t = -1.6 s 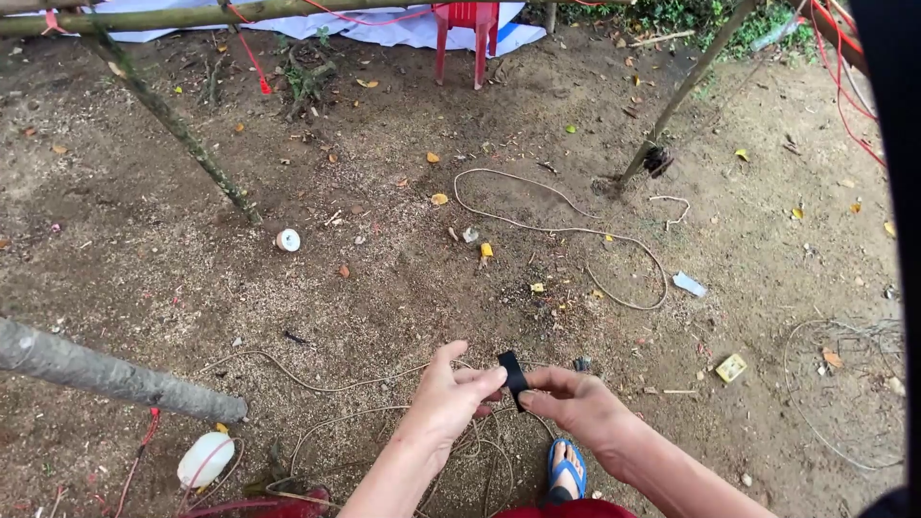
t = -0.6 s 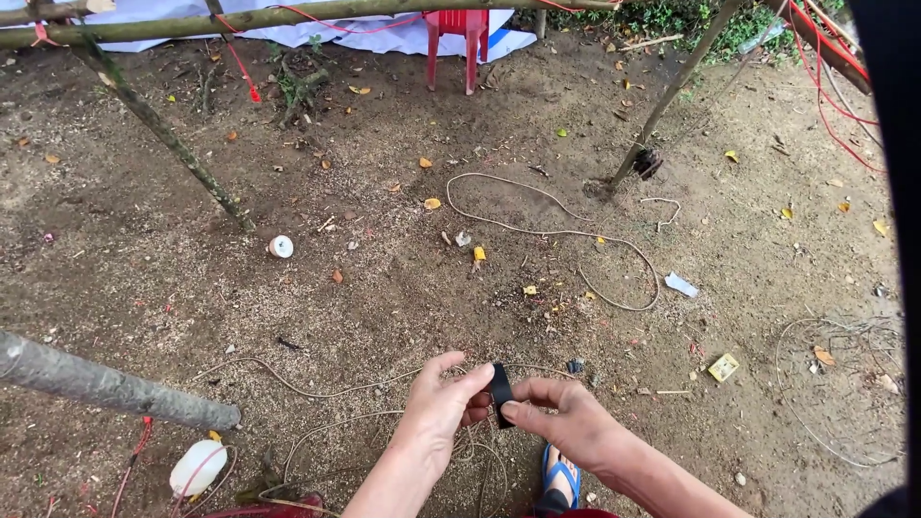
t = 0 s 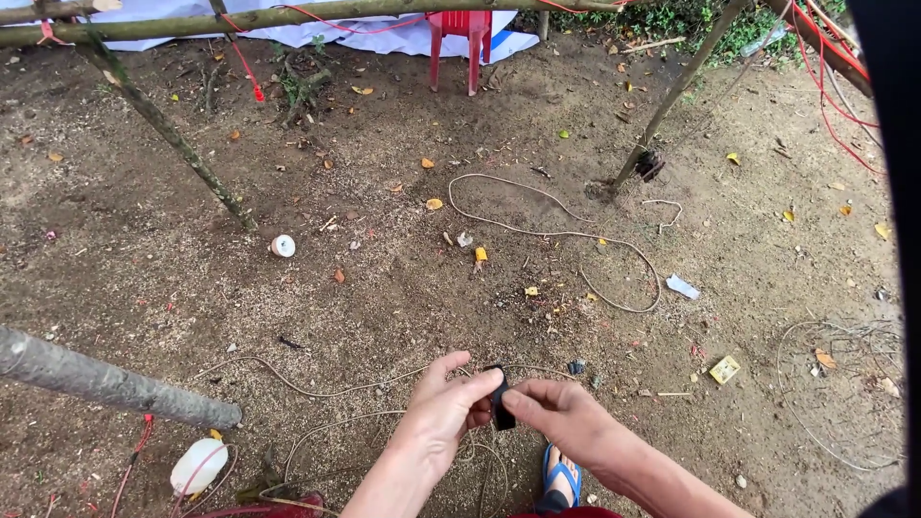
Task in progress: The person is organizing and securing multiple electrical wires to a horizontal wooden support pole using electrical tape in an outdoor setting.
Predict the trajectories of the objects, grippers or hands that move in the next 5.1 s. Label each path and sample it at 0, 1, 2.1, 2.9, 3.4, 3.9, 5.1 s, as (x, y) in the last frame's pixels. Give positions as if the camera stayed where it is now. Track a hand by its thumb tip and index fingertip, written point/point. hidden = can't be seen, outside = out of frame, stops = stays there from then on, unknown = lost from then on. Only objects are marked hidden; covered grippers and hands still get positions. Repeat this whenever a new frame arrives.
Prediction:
black electrical tape roll: (499, 399) (492, 397) (479, 403) (464, 412) (453, 416) (466, 409) (467, 413)
left hand: (498, 375)/(472, 355) (485, 364)/(468, 352) (476, 372)/(452, 349) (457, 383)/(434, 360) (444, 385)/(429, 379) (474, 413)/(433, 355) (462, 401)/(442, 366)
right hand: (503, 403)/(498, 417) (496, 400)/(494, 413) (480, 394)/(488, 420) (469, 386)/(462, 409) (457, 447)/(466, 434) (475, 392)/(473, 399) (473, 385)/(469, 408)

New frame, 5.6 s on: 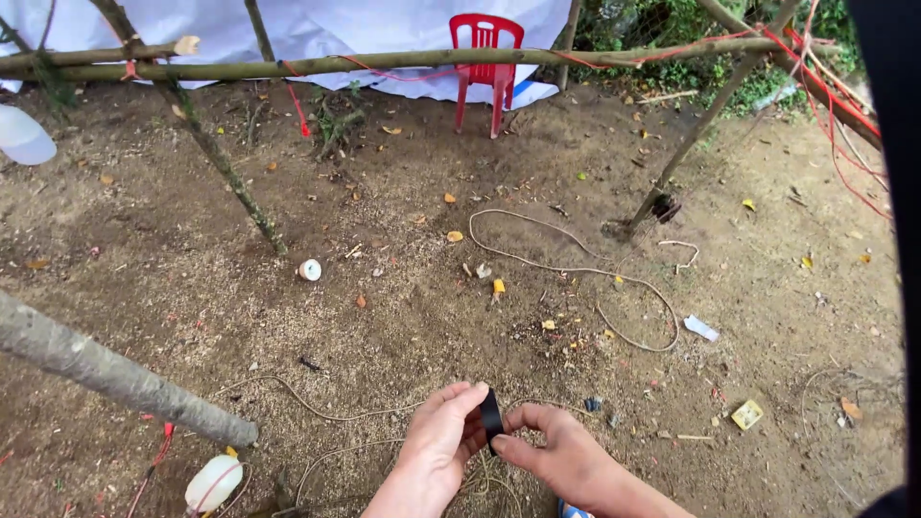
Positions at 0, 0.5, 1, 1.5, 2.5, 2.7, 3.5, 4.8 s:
black electrical tape roll: (491, 419) (509, 429) (502, 427) (516, 409) (480, 394) (473, 386) (496, 395) (470, 401)
left hand: (484, 390)/(479, 387) (515, 415)/(488, 383) (502, 408)/(484, 391) (526, 426)/(496, 361) (484, 415)/(490, 403) (468, 407)/(473, 398) (483, 394)/(485, 398) (467, 403)/(471, 366)
right hand: (497, 446)/(499, 443) (511, 443)/(511, 447) (502, 457)/(508, 449) (523, 393)/(510, 407) (483, 426)/(468, 411) (477, 418)/(461, 400) (512, 376)/(503, 398) (481, 405)/(479, 414)

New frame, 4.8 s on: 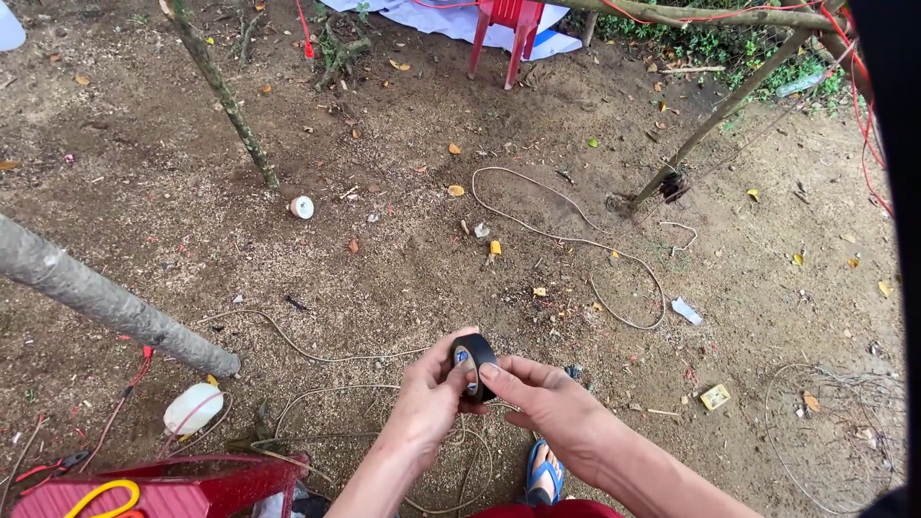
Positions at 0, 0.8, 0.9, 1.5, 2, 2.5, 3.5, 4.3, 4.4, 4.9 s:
black electrical tape roll: (473, 366) (470, 375) (470, 379) (433, 391) (415, 391) (424, 401) (451, 421) (494, 425) (503, 434) (608, 401)
left hand: (469, 367)/(477, 330) (468, 380)/(486, 380) (465, 383)/(482, 385) (428, 392)/(443, 388) (411, 401)/(415, 364) (414, 407)/(424, 401) (430, 443)/(453, 395) (469, 432)/(491, 423) (481, 440)/(497, 436) (587, 400)/(605, 387)
right hand: (486, 371)/(483, 380) (476, 385)/(463, 384) (470, 381)/(462, 393) (445, 389)/(433, 391) (431, 403)/(419, 409) (451, 416)/(422, 415) (468, 429)/(448, 429) (503, 431)/(498, 444) (510, 443)/(502, 450) (628, 409)/(602, 404)

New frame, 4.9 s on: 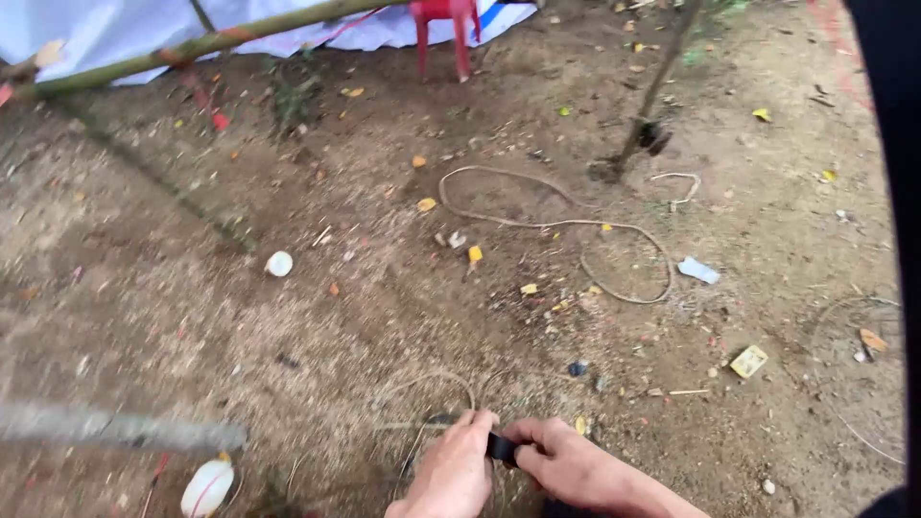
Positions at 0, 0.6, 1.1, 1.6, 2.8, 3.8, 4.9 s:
black electrical tape roll: (501, 449) (699, 333) (756, 257) (781, 206) (844, 193) (815, 188) (809, 186)
left hand: (471, 459)/(496, 433) (665, 322)/(679, 329) (727, 249)/(737, 257) (753, 198)/(766, 206) (831, 184)/(836, 192) (820, 189)/(823, 188) (845, 192)/(808, 199)
right hand: (525, 452)/(500, 452) (730, 345)/(701, 338) (776, 268)/(753, 262) (795, 209)/(774, 211) (848, 199)/(825, 203) (828, 194)/(808, 202) (820, 193)/(797, 192)

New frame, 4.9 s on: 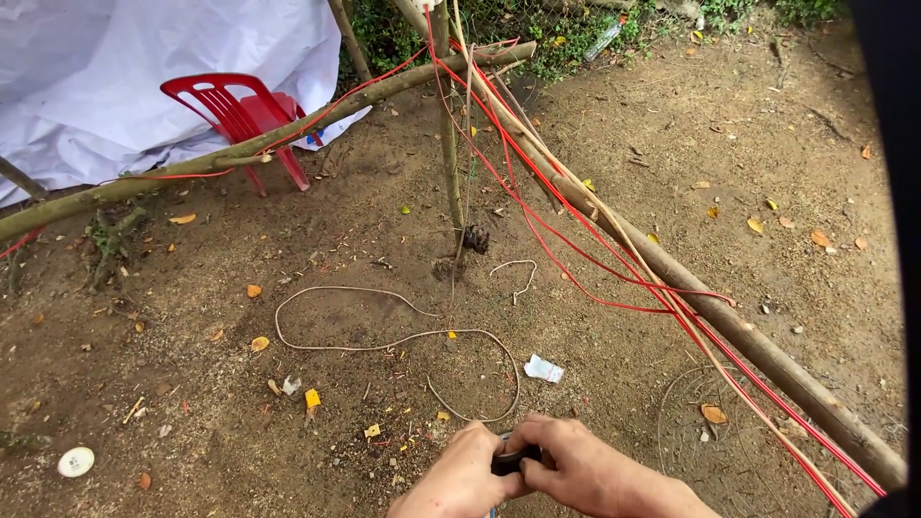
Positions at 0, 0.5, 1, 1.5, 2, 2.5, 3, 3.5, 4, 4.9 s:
black electrical tape roll: (514, 458) (513, 451) (511, 441) (512, 414) (518, 413) (514, 417) (526, 425) (519, 409) stops
left hand: (541, 486)/(511, 482) (537, 484)/(522, 471) (526, 465)/(521, 461) (533, 427)/(526, 432) (535, 427)/(526, 432) (538, 434)/(529, 436) (542, 436)/(537, 457) (538, 423)/(534, 427) (545, 417)/(534, 409) (539, 420)/(535, 406)
right hand: (529, 465)/(508, 460) (542, 467)/(508, 457) (539, 455)/(507, 437) (537, 421)/(550, 424) (548, 421)/(547, 422) (544, 414)/(543, 420) (546, 419)/(543, 413) (542, 405)/(539, 408) (547, 404)/(547, 405) (549, 401)/(551, 407)

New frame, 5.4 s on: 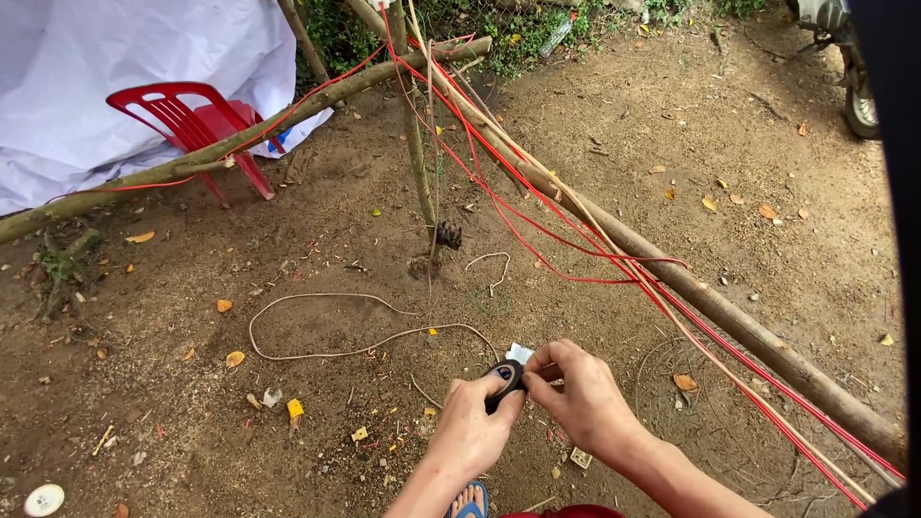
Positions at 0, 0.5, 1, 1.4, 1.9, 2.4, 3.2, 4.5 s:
black electrical tape roll: (504, 383) (500, 385) (503, 379) (508, 377) (500, 354) (503, 345) (501, 360) (481, 374)
left hand: (521, 393)/(523, 387) (516, 397)/(513, 392) (524, 385)/(522, 383) (523, 384)/(513, 376) (520, 365)/(512, 367) (520, 357)/(525, 354) (516, 371)/(519, 365) (502, 385)/(495, 387)
right hand: (528, 379)/(530, 380) (526, 381)/(525, 385) (514, 371)/(519, 364) (522, 368)/(526, 363) (526, 350)/(523, 355) (517, 342)/(522, 330) (520, 354)/(526, 345) (505, 369)/(513, 367)

